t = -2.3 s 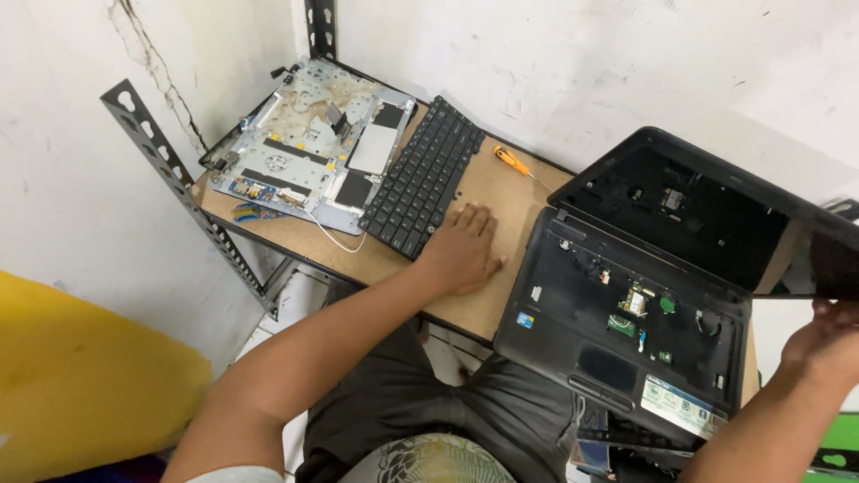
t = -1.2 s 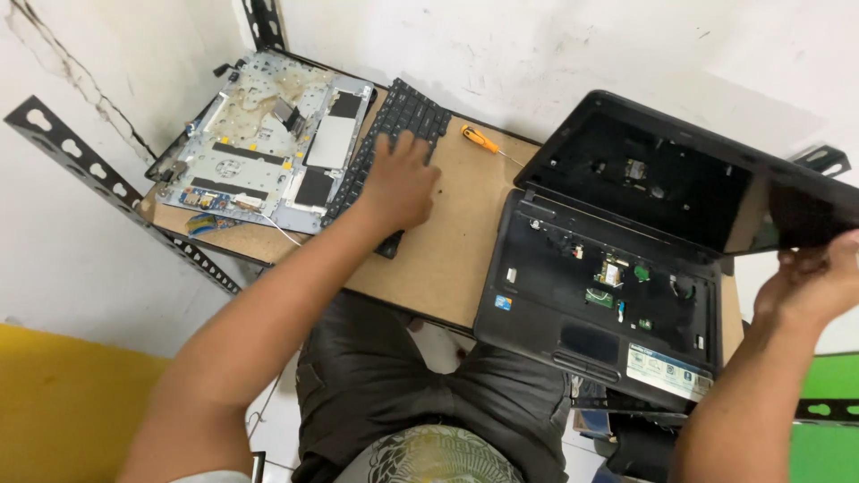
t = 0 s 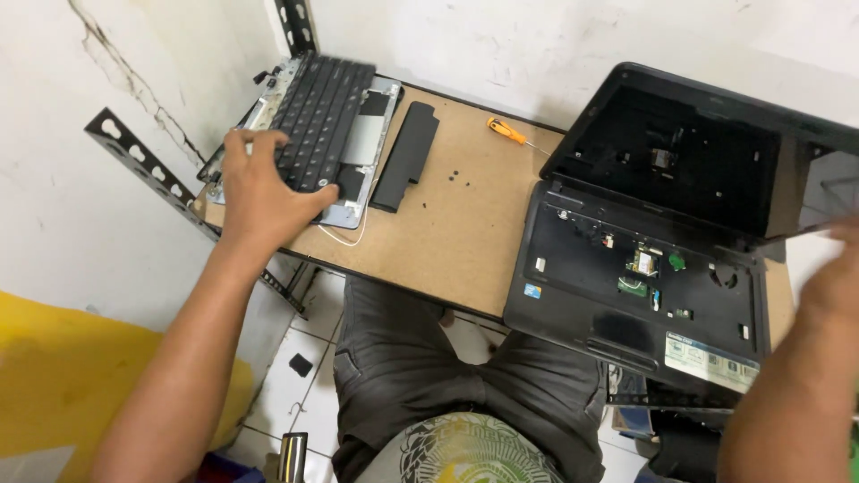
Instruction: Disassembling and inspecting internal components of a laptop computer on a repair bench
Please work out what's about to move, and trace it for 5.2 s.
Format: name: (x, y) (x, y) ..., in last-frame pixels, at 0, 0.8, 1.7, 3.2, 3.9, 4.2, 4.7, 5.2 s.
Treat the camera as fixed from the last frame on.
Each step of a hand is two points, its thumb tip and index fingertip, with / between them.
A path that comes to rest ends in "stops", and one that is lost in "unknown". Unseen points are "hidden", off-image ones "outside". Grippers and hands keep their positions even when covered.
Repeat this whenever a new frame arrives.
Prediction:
black laptop keyboard: (319, 121) (304, 142) stops
open black laptop: (650, 241) (650, 241) (650, 241) (663, 246) (667, 242) (638, 229) (596, 203) (598, 199)
orange-handled screwdriver: (513, 134) (513, 134) (513, 134) (444, 170) (432, 195) stops
small flat metal pry tool: hidden (651, 272) outside (830, 244) (831, 249) (818, 234) (752, 194) (755, 182)
left hand: (332, 189)/(284, 140) (511, 219)/(510, 189) (481, 201)/(459, 167) (447, 181)/(433, 206) (566, 267)/(543, 222) (528, 252)/(517, 215) (502, 235)/(495, 201) (511, 223)/(497, 190)

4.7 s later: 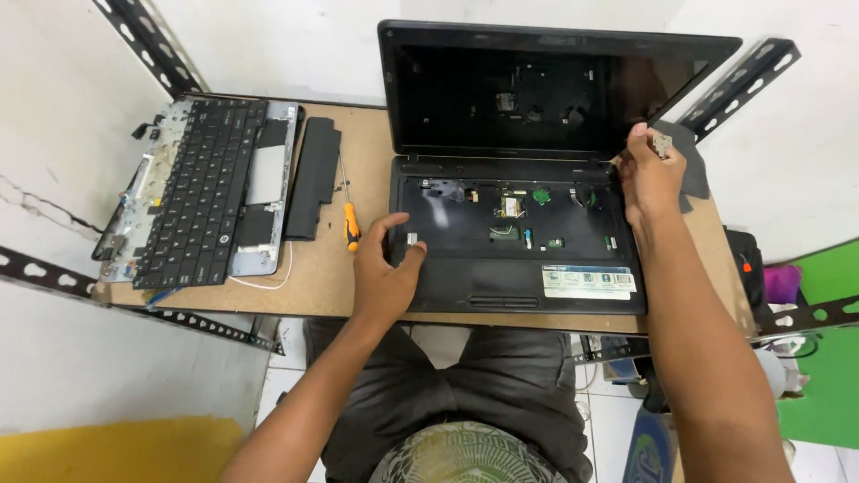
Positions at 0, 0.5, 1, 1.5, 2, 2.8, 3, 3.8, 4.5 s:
small flat metal pry tool: (660, 144) (658, 132) (625, 293) (616, 318) (596, 310) (589, 307) (593, 312) (617, 337) (597, 332)
left hand: (422, 246)/(408, 213) (429, 231)/(408, 200) (501, 305)/(484, 246) (558, 294)/(561, 256) (556, 297)/(568, 269) (557, 299)/(592, 283) (575, 313)/(597, 293) (577, 302)/(618, 279) (577, 318)/(606, 278)
right hand: (636, 121)/(633, 135) (641, 110)/(643, 135) (641, 289)/(641, 296) (629, 312)/(624, 316) (609, 311)/(603, 316) (599, 309)/(591, 313) (592, 309)/(583, 315) (603, 334)/(601, 332) (604, 311)/(605, 308)

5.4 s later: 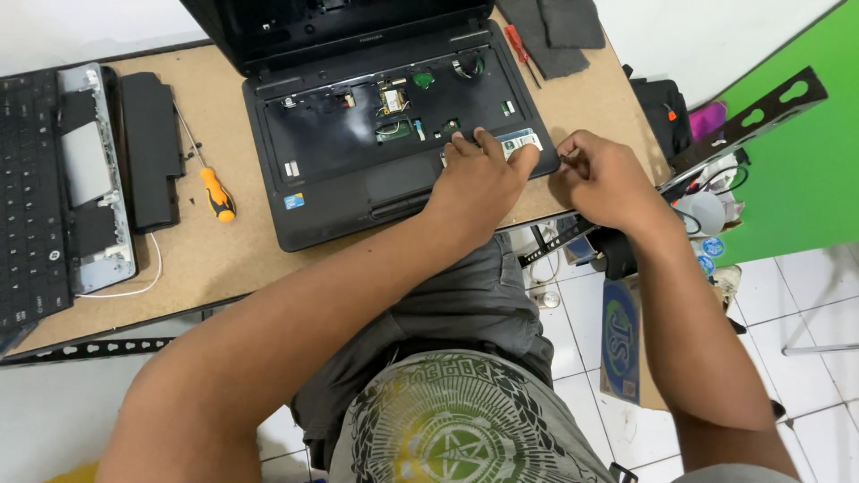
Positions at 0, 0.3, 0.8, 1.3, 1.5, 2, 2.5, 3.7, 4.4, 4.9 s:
small flat metal pry tool: (569, 160) (577, 162) (579, 154) (577, 156) (576, 154) (568, 152) (561, 152) (564, 172) (545, 86) (531, 97)
left hand: (480, 179)/(501, 168) (483, 177)/(503, 165) (482, 182)/(503, 160) (482, 184)/(506, 154) (484, 182)/(505, 154) (484, 181)/(498, 162) (549, 175)/(553, 142) (534, 182)/(550, 143) (533, 192)/(561, 140) (528, 199)/(560, 152)
right hand: (561, 170)/(553, 160) (559, 183)/(557, 173) (564, 169)/(559, 172) (558, 177)/(560, 168) (562, 178)/(559, 169) (566, 163)/(562, 170) (566, 162)/(563, 172) (562, 169)/(548, 172) (556, 94)/(542, 89) (532, 92)/(525, 70)

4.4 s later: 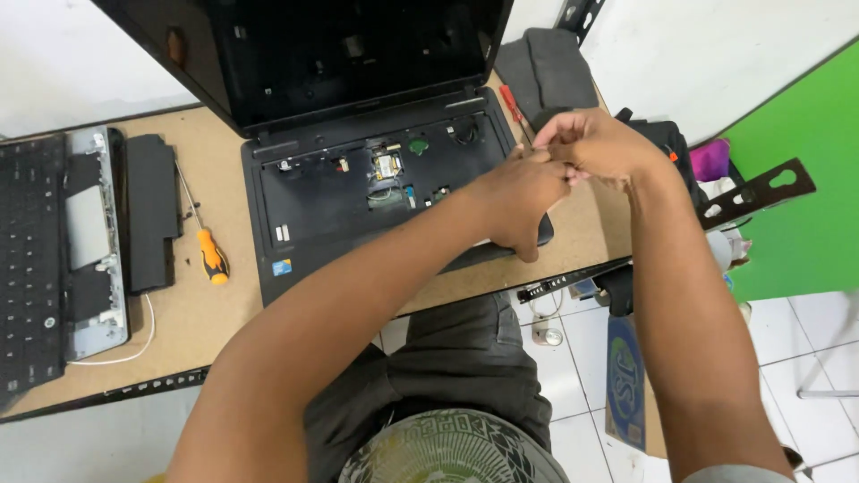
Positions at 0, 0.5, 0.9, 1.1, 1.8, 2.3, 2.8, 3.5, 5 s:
small flat metal pry tool: (540, 152) (527, 160) (522, 152) (521, 134) (517, 135) (518, 138) (518, 136) (514, 129) (516, 121)
left hand: (527, 256)/(556, 204) (522, 263)/(555, 216) (521, 262)/(552, 221) (522, 265)/(553, 223) (519, 260)/(556, 220) (519, 256)/(551, 224) (516, 254)/(546, 228) (517, 255)/(547, 231) (535, 261)/(543, 235)
right hand: (551, 160)/(537, 154) (527, 155)/(521, 135) (526, 143)/(520, 126) (514, 126)/(516, 111) (519, 124)/(513, 122) (515, 124)/(512, 123) (508, 122)/(511, 119) (507, 115)/(508, 112) (509, 103)/(507, 95)

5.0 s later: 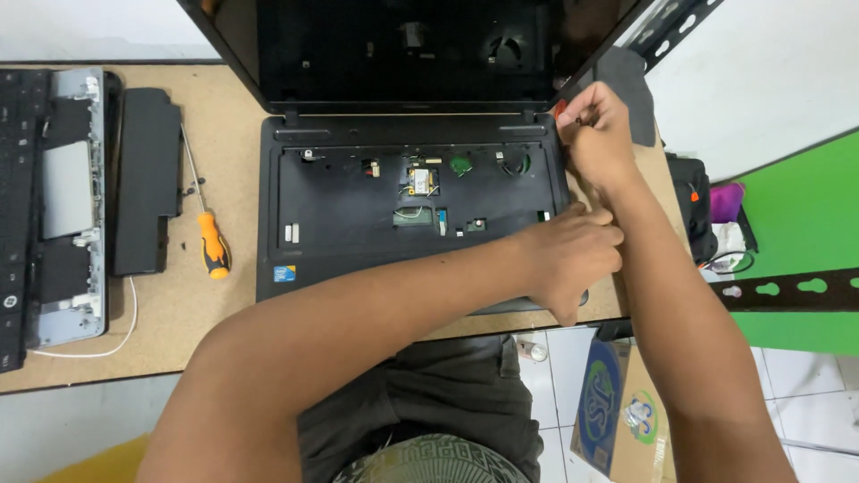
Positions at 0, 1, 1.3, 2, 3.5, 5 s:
small flat metal pry tool: (569, 145) (606, 135) (592, 200) (543, 313) (535, 325) (541, 318)
left hand: (569, 305)/(582, 279) (570, 307)/(580, 281) (575, 315)/(584, 280) (579, 322)/(583, 279) (586, 334)/(608, 273) (493, 327)/(470, 306)
right hand: (564, 123)/(566, 116) (585, 131)/(581, 124) (596, 187)/(577, 173) (539, 319)/(539, 316) (537, 316)/(532, 339) (538, 315)/(535, 343)

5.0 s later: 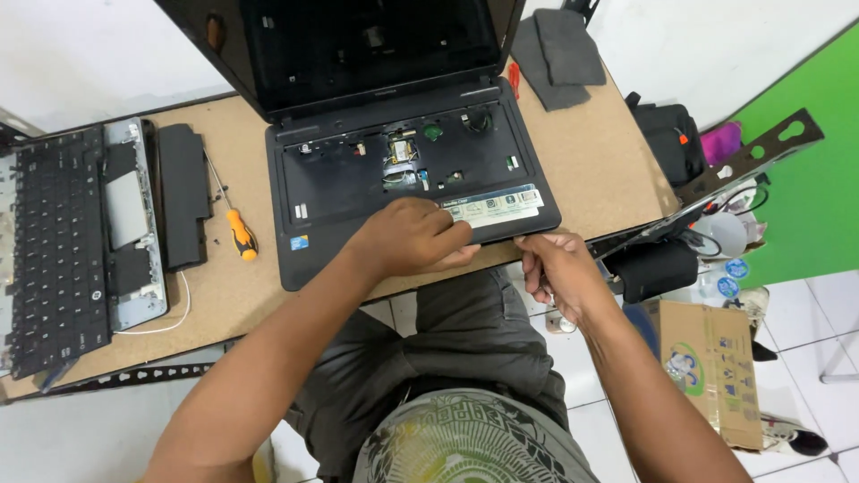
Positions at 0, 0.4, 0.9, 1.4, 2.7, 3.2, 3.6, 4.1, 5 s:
small flat metal pry tool: (521, 241) (519, 243) (571, 246) (568, 230) (563, 230) (561, 232) (560, 230) (559, 228) (564, 234)
left hand: (474, 250)/(453, 237) (476, 247)/(452, 233) (477, 246)/(451, 232) (478, 250)/(472, 236) (531, 247)/(559, 209) (537, 244)/(562, 207) (538, 242)/(567, 204) (534, 245)/(561, 211) (462, 276)/(484, 197)
right hand: (518, 240)/(520, 264) (516, 245)/(514, 263) (546, 235)/(563, 214) (554, 238)/(553, 217) (555, 239)/(551, 225) (553, 239)/(552, 225) (556, 239)/(552, 226) (554, 239)/(553, 225) (558, 237)/(562, 232)

